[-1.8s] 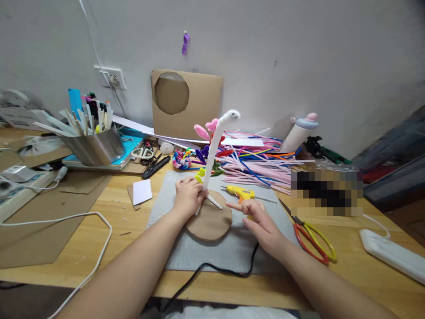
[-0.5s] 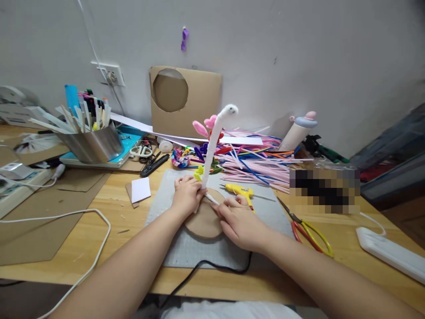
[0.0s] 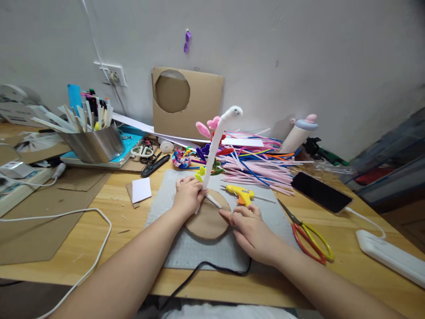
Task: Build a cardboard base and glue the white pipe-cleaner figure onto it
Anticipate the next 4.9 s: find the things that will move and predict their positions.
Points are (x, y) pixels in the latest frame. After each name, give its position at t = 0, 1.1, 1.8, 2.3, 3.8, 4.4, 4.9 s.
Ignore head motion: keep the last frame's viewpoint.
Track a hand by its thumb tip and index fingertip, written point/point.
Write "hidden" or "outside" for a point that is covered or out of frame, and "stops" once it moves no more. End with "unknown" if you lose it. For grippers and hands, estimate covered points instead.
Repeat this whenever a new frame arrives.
left hand: (207, 190)/(202, 195) (207, 190)/(204, 195) (207, 189)/(202, 196) (208, 191)/(202, 196) (198, 183)/(197, 180) (218, 206)/(218, 206) (185, 177)/(181, 191)

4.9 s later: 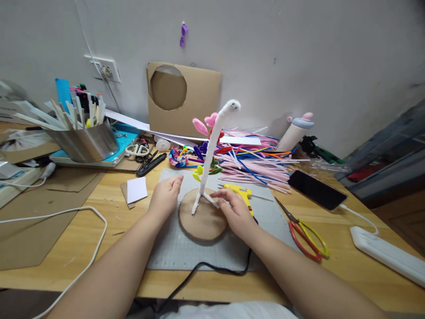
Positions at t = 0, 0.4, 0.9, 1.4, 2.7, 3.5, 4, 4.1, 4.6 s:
left hand: (181, 176)/(178, 191) (189, 190)/(193, 190) (181, 190)/(185, 182) (191, 194)/(190, 197) (193, 195)/(202, 191) stops
right hand: (219, 199)/(213, 196) (205, 212)/(200, 199) (204, 212)/(200, 198) unknown

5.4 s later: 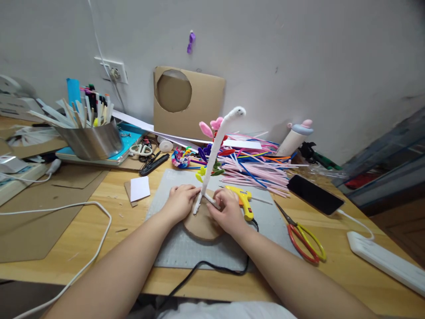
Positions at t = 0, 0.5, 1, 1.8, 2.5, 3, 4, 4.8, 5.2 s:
left hand: (194, 194)/(203, 191) (208, 197)/(212, 193) (192, 183)/(192, 189) (193, 194)/(199, 190) (194, 195)/(197, 190) (194, 196)/(197, 190) (194, 196)/(196, 194) stops
right hand: (210, 204)/(217, 206) (218, 199)/(211, 206) (225, 191)/(214, 192) (207, 208)/(202, 197) (208, 209)/(203, 197) (212, 207)/(208, 206) (218, 217)/(212, 208) (220, 218)/(217, 211) (222, 220)/(220, 216)

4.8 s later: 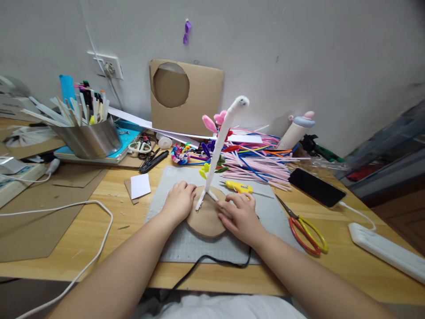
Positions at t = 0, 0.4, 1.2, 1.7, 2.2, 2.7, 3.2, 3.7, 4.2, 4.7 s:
left hand: (194, 192)/(196, 189) (194, 192)/(195, 190) (207, 192)/(204, 189) (201, 188)/(202, 190) (177, 189)/(179, 190) (183, 182)/(183, 185) (189, 186)/(188, 190) stops
right hand: (221, 213)/(218, 206) (223, 215)/(221, 211) (227, 203)/(227, 208) (225, 197)/(221, 196) (230, 200)/(226, 198) (224, 210)/(222, 213) (226, 207)/(223, 209) (224, 209)/(223, 213) (229, 211)/(223, 210) (227, 213)/(222, 219)

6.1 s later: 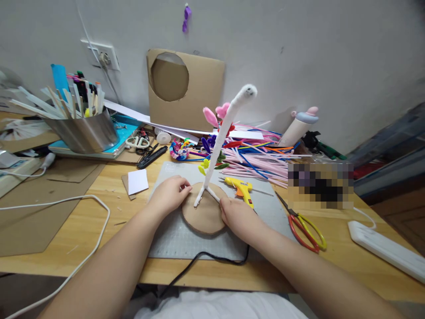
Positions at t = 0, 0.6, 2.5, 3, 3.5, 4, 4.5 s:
left hand: (191, 187)/(190, 190) (219, 207)/(221, 205) (180, 181)/(182, 178) (184, 181)/(184, 179) (192, 186)/(195, 187) (198, 191)/(204, 187) (198, 194)/(205, 189)
right hand: (224, 209)/(223, 210) (219, 201)/(221, 210) unknown

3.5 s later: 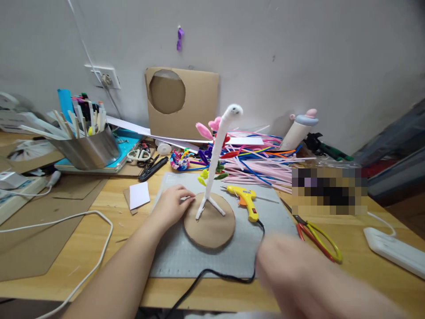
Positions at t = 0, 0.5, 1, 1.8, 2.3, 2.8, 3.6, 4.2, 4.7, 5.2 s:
left hand: (193, 198)/(196, 199) (199, 204)/(205, 199) (199, 206)/(206, 201) (198, 207)/(205, 202) (199, 207)/(205, 201) (199, 207)/(205, 201) (199, 208)/(205, 202) (199, 207)/(205, 202) (199, 207)/(204, 201) (199, 211)/(205, 205)
right hand: (235, 246)/(228, 235) (206, 220)/(205, 204) (207, 224)/(204, 205) (211, 225)/(207, 212) (206, 225)/(202, 208) (206, 227)/(198, 225) (205, 228)/(199, 218) (203, 228)/(200, 213) (206, 227)/(203, 216) (205, 227)/(198, 222)

